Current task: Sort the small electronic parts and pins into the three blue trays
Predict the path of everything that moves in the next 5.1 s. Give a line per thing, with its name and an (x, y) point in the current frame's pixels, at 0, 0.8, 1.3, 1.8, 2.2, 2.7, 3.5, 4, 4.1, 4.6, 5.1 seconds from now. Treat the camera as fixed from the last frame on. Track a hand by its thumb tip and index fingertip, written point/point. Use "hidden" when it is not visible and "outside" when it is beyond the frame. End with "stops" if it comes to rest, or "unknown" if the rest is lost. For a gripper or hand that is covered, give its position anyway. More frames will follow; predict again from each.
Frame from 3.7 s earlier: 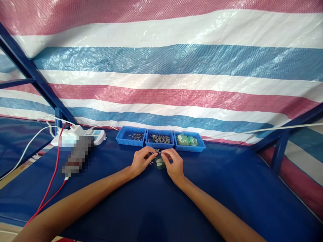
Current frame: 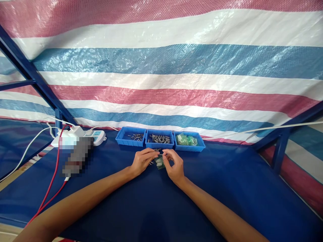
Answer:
left hand: (155, 156)/(160, 153) (155, 157)/(160, 154) (156, 157)/(160, 155) (156, 158)/(160, 155) (155, 159)/(160, 155) (155, 158)/(160, 155) (154, 159)/(160, 158) (152, 151)/(155, 148) (153, 152)/(156, 150) stops
right hand: (165, 156)/(162, 151) (165, 156)/(162, 152) (165, 157)/(162, 152) (165, 157)/(162, 152) (165, 156)/(162, 152) (165, 157)/(162, 152) (164, 156)/(162, 152) (166, 154)/(165, 152) (166, 154)/(165, 153) (166, 154)/(165, 154) (168, 153)/(165, 159)

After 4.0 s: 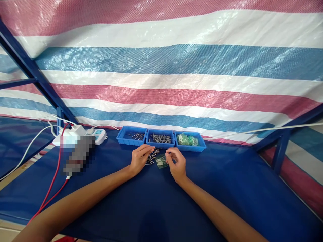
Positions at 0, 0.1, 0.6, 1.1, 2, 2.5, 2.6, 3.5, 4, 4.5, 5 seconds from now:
right hand: (167, 154)/(166, 152) (167, 154)/(165, 153) (167, 154)/(165, 154) (168, 153)/(166, 159) (169, 154)/(166, 163) (169, 154)/(167, 164) (170, 154)/(166, 163) (170, 154)/(167, 163) (169, 154)/(166, 162) (169, 156)/(169, 163) (169, 156)/(170, 160)

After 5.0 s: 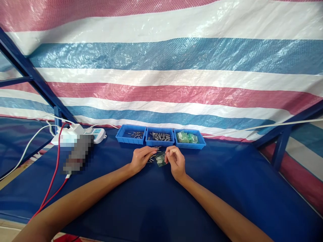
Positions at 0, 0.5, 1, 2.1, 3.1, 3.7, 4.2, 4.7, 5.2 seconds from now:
left hand: (155, 153)/(158, 150) (155, 152)/(158, 151) (155, 153)/(158, 151) (154, 153)/(155, 148) (151, 148)/(151, 147) (150, 148)/(151, 146) (150, 148)/(151, 145) (151, 148)/(152, 146) (153, 151)/(157, 148)
right hand: (169, 153)/(170, 157) (169, 153)/(171, 156) (170, 152)/(167, 158) (161, 155)/(159, 153) (165, 152)/(162, 148) (167, 158)/(167, 165) (166, 159)/(168, 168) (163, 156)/(161, 160) (163, 154)/(161, 153)

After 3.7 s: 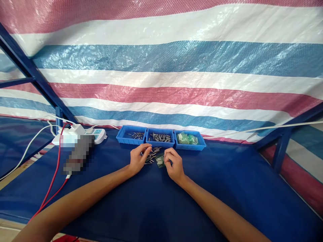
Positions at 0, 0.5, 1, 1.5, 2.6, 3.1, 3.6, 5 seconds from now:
left hand: (150, 148)/(151, 146) (150, 149)/(151, 146) (151, 149)/(152, 147) (153, 152)/(157, 149) (152, 143)/(153, 142) (150, 145)/(151, 143) (151, 146)/(153, 145) (154, 152)/(158, 149)
right hand: (168, 159)/(167, 165) (166, 160)/(168, 169) (163, 157)/(161, 161) (163, 155)/(161, 154) (157, 169)/(148, 169) (161, 158)/(158, 161) (158, 157)/(158, 159) (165, 151)/(161, 150)

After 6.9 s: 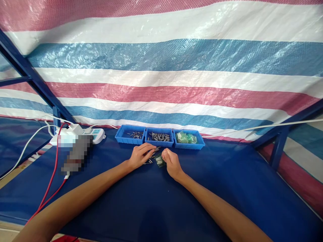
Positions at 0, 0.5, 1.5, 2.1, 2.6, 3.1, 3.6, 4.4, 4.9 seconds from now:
right hand: (165, 151)/(164, 159) (165, 151)/(164, 160) (169, 159)/(166, 165) (168, 158)/(170, 167) (167, 158)/(170, 169) (167, 157)/(166, 167) (167, 152)/(164, 160) (166, 151)/(164, 158) (165, 152)/(161, 156)

